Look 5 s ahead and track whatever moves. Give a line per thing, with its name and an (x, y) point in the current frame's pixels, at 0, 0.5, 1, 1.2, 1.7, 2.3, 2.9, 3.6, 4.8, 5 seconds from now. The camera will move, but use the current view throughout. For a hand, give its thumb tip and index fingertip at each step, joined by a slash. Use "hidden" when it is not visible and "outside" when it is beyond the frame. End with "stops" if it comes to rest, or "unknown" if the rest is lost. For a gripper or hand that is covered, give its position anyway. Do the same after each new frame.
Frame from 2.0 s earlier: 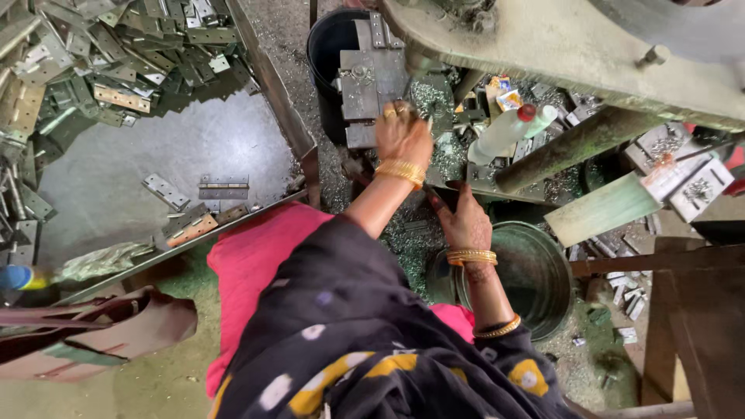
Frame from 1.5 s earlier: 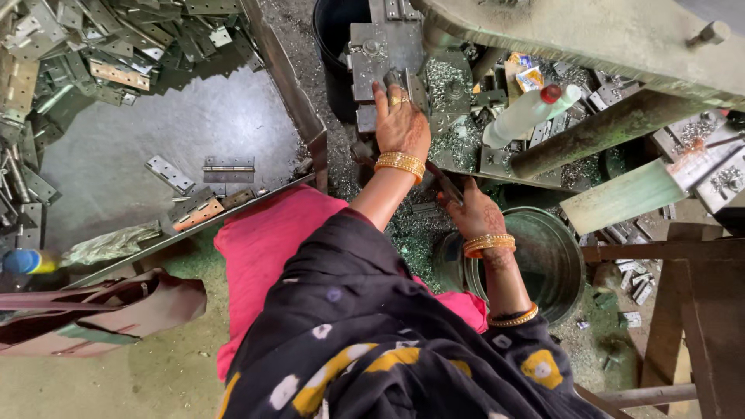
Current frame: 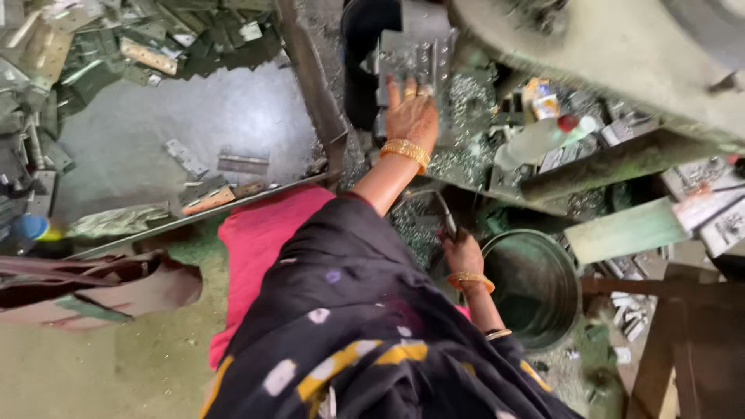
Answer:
bent metal lever handle: (442, 204) (433, 189) (436, 175) (440, 177) (438, 190) (443, 201) (437, 215) (437, 209) (449, 210) (452, 211)
steel hinge: (243, 163) (243, 163) (259, 154) (265, 162) (282, 129) (417, 127) (414, 108) (411, 89) (431, 143) (424, 136)
left hand: (422, 115)/(421, 101) (362, 149)/(360, 126) (248, 162)/(247, 156) (253, 156)/(252, 146) (325, 121)/(324, 121) (425, 163)/(418, 158) (423, 139)/(417, 136) (414, 126)/(410, 120) (444, 173)/(444, 154) (435, 177)/(428, 173)
right hand: (437, 238)/(448, 236) (468, 205)/(478, 202) (484, 191)/(488, 190) (480, 193)/(485, 193) (461, 226)/(471, 220) (456, 230)/(463, 218) (444, 242)/(458, 242) (443, 242)/(456, 241) (461, 212)/(477, 200) (460, 211)/(476, 199)

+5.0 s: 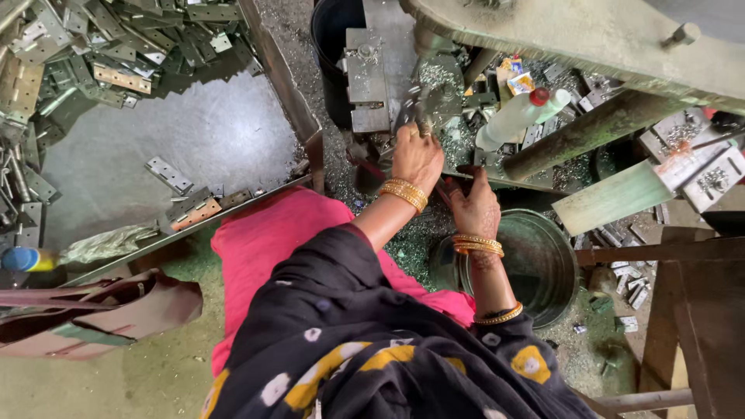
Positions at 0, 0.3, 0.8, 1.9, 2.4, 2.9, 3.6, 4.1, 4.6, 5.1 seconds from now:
bent metal lever handle: (442, 183) (434, 180) (434, 177) (428, 186) (433, 195) (429, 173) stops
steel hinge: (409, 111) (405, 117) (397, 90) (391, 65) (390, 65) hidden hidden hidden hidden hidden
copper-tinted hinge: (196, 214) (196, 214) (196, 214) (196, 214) (196, 214) (176, 219) (196, 198) (202, 190) stops
dark steel hinge: (189, 203) (189, 203) (189, 203) (189, 203) (189, 203) (201, 196) (215, 188) (222, 187) (219, 188) (219, 173)
folded brownish hinge: (235, 199) (235, 199) (235, 199) (235, 199) (235, 199) (235, 199) (236, 171) (237, 171) (232, 171) (234, 156)
left hand: (424, 152)/(417, 149) (418, 146)/(418, 129) (414, 117)/(401, 105) (398, 97)/(398, 80) (400, 112)/(396, 99) (205, 202)/(196, 189) (207, 204)/(190, 199) (217, 204)/(195, 201) (228, 201)/(190, 198) (228, 180)/(188, 162)
right hand: (450, 182)/(465, 169) (450, 185)/(466, 172) (441, 206)/(456, 197) (436, 216)/(445, 215) (448, 212)/(470, 200) (472, 181)/(479, 176) (471, 178)/(482, 175) (463, 184)/(474, 183) (471, 190)/(483, 188) (470, 189)/(482, 183)

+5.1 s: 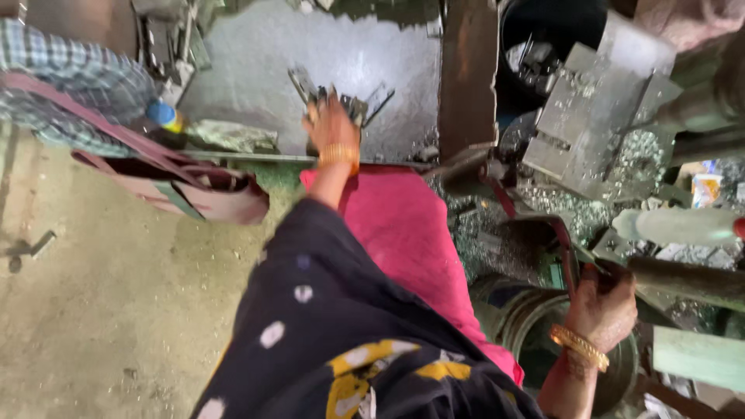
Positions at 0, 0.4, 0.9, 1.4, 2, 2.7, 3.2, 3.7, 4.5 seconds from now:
bent metal lever handle: (561, 233) (557, 232) (594, 276) (555, 262) (559, 259) (554, 244) (538, 262) (553, 249) (578, 272)
copper-tinted hinge: (333, 126) (347, 135) (372, 151) stops
dark steel hinge: (349, 111) (354, 120) (558, 263) (641, 237) (639, 202) (650, 157) (658, 142) (674, 115) (630, 244)
left hand: (350, 119)/(326, 84) (347, 119)/(340, 105) (504, 222)/(513, 199) (571, 218)/(569, 209) (568, 207)/(566, 198) (584, 189)/(571, 182) (587, 171)/(578, 164) (598, 156)/(590, 148) (566, 219)/(580, 208)
right hand: (592, 270)/(608, 272) (579, 258)/(600, 264) (525, 238)/(524, 227) (545, 289)/(577, 279) (550, 285)/(575, 268) (541, 281)/(548, 287) (537, 284)/(541, 287) (538, 279)/(543, 286) (601, 287)/(614, 282)

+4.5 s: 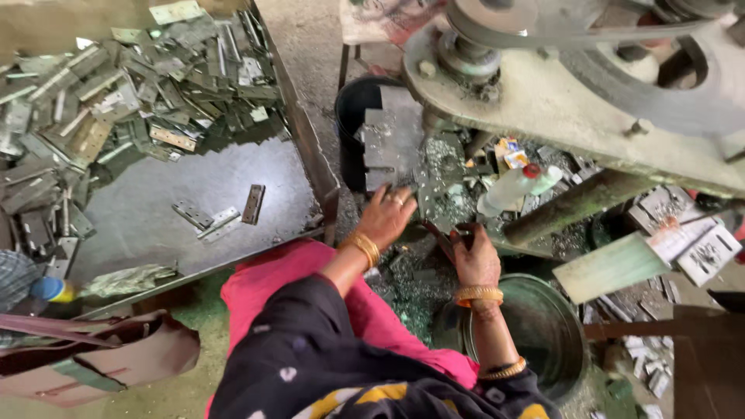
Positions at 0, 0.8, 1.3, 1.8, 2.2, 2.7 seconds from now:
bent metal lever handle: (438, 234) (430, 229) (433, 240) (427, 250) (430, 256) (430, 247)
dark steel hinge: (404, 189) (402, 160) (401, 160) (398, 156) (402, 154) (399, 141)
left hand: (408, 203)/(414, 192) (412, 184)/(406, 182) (408, 188)/(406, 184) (419, 185)/(408, 175) (411, 173)/(408, 172) (406, 169)/(402, 165)
right hand: (453, 235)/(463, 228) (437, 248)/(450, 232) (439, 266)/(443, 266) stops

